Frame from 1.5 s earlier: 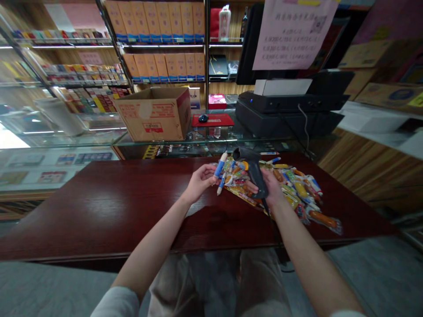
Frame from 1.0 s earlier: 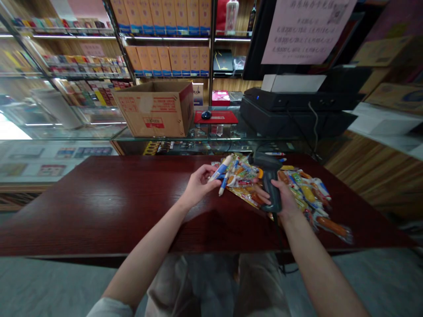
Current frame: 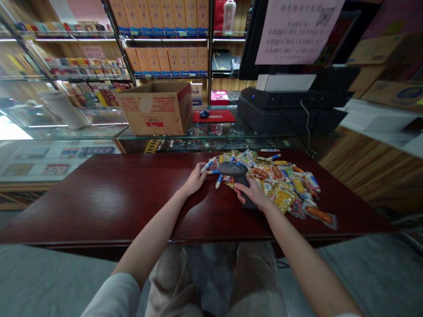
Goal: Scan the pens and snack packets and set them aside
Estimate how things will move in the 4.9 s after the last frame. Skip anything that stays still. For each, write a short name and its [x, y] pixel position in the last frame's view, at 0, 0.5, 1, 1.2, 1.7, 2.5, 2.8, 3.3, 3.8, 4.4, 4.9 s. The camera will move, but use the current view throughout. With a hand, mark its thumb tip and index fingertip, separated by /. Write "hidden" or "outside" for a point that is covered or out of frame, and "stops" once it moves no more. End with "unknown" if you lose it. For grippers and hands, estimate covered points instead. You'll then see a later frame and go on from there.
black handheld barcode scanner: [239, 179] [239, 179] [242, 177] [244, 178] [244, 179] [248, 175] [248, 175] [246, 176] [244, 178] stops
blue and white pen: [208, 165] [208, 166] [194, 167] [180, 174] [147, 182] stops
blue and white pen: [214, 172] [214, 172] [214, 172] [214, 172] [214, 172] [214, 172] [215, 174] [207, 162] [207, 167] stops
left hand: [207, 171]/[207, 166] [207, 172]/[208, 166] [192, 170]/[194, 166] [178, 176]/[178, 172] [143, 185]/[140, 182] [209, 177]/[209, 169] [209, 175]/[208, 174] [204, 168]/[198, 170] [200, 165]/[194, 172] [202, 171]/[200, 170] [201, 174]/[204, 174]
right hand: [233, 183]/[237, 185] [233, 184]/[237, 186] [238, 182]/[239, 181] [239, 182]/[242, 181] [240, 182]/[241, 181] [244, 178]/[245, 179] [244, 178]/[244, 178] [243, 180]/[242, 182] [240, 182]/[242, 185] [240, 183]/[242, 186] [237, 185]/[239, 187]

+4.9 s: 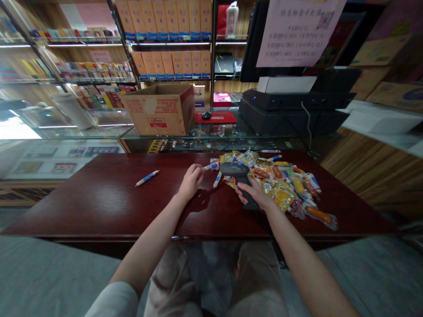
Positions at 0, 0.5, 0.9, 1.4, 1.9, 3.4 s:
black handheld barcode scanner: [241, 179] [242, 179] [251, 173] [250, 173] [254, 172] [247, 174]
blue and white pen: [210, 166] [210, 166] [186, 163] [161, 177] [157, 176] [157, 176]
blue and white pen: [217, 179] [217, 179] [217, 179] [217, 179] [217, 179] [211, 165]
left hand: [202, 173]/[205, 174] [203, 174]/[206, 174] [182, 167]/[183, 168] [155, 182]/[153, 180] [218, 180]/[211, 179] [209, 168]/[207, 166]
right hand: [237, 184]/[239, 186] [236, 184]/[240, 186] [246, 176]/[248, 179] [245, 177]/[247, 180] [249, 174]/[249, 176] [242, 179]/[245, 183]

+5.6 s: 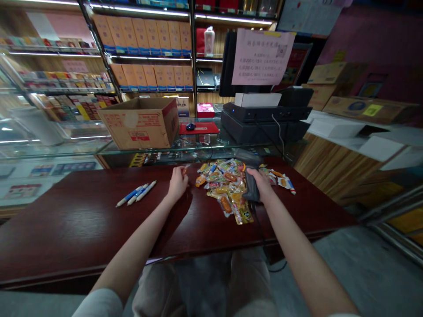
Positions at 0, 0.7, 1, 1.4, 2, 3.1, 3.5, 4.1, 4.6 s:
black handheld barcode scanner: [251, 173] [222, 174] [220, 177] [220, 176] [220, 176] [218, 183] [217, 183] [231, 171] [230, 173]
small red snack packet: [184, 169] [185, 169] [188, 170] [190, 172] [191, 173] [185, 179] [178, 175] [144, 186] [149, 184]
left hand: [185, 177]/[186, 170] [188, 176]/[182, 169] [189, 178]/[186, 171] [191, 180]/[189, 172] [191, 181]/[190, 172] [181, 182]/[186, 176] [175, 179]/[177, 174] [167, 178]/[161, 174] [197, 186]/[198, 182]
right hand: [245, 169]/[242, 171] [217, 176]/[221, 182] [214, 179]/[218, 184] [214, 179]/[216, 180] [214, 180]/[218, 182] [211, 187]/[214, 187] [210, 185]/[214, 186] [224, 170]/[226, 172] [221, 172]/[225, 175]

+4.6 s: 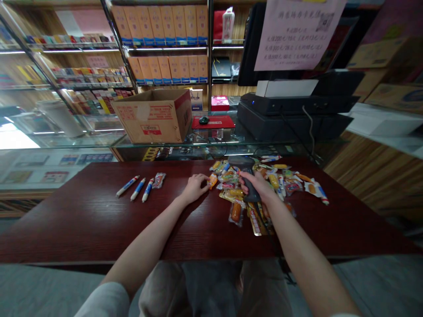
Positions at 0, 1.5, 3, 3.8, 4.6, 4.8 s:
small orange snack packet: [212, 180] [205, 168] [159, 176] [151, 179] stops
green and yellow snack packet: [215, 166] [215, 166] [215, 166] hidden [201, 170] [201, 169]
left hand: [208, 186]/[210, 181] [204, 175]/[200, 166] [157, 174]/[151, 175] unknown
right hand: [238, 172]/[242, 176] [238, 176]/[238, 178] [244, 172]/[244, 175] [243, 171]/[246, 176] [236, 179]/[239, 181] [235, 181]/[236, 182]

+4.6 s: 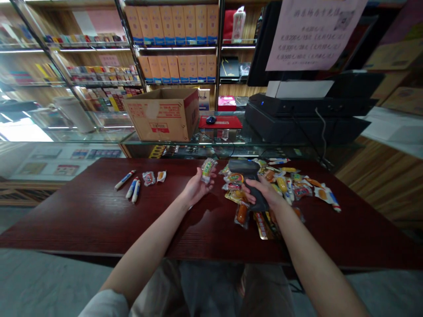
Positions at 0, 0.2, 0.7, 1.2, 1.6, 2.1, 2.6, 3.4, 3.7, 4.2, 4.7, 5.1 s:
black handheld barcode scanner: [251, 178] [248, 180] [242, 184] [243, 183] [249, 179] [257, 177] [264, 174] [248, 179] [244, 183] [245, 183] [264, 179] [265, 176]
green and yellow snack packet: [208, 169] [208, 169] [201, 167] [202, 169] [178, 170] [164, 176] stops
green and yellow snack packet: [225, 171] [225, 171] [225, 171] [225, 171] [225, 171] [225, 171] [228, 167] [212, 173] [212, 177] [210, 175] [171, 176] [169, 178]
left hand: [200, 165]/[213, 170] [201, 166]/[211, 169] [203, 167]/[204, 168] [204, 168]/[205, 170] [181, 174]/[178, 172] [163, 173]/[159, 173] [227, 171]/[223, 169] [212, 181]/[212, 171] [212, 185]/[213, 174] [209, 184]/[211, 174] [169, 177]/[164, 176] [209, 169]/[206, 166]
right hand: [245, 181]/[247, 183] [243, 182]/[244, 183] [234, 189]/[238, 190] [234, 189]/[239, 190] [241, 182]/[246, 185] [249, 177]/[250, 179] [256, 171]/[260, 176] [241, 183]/[243, 184] [236, 187]/[240, 187] [238, 185]/[241, 186] [256, 173]/[257, 174] [256, 172]/[258, 175]

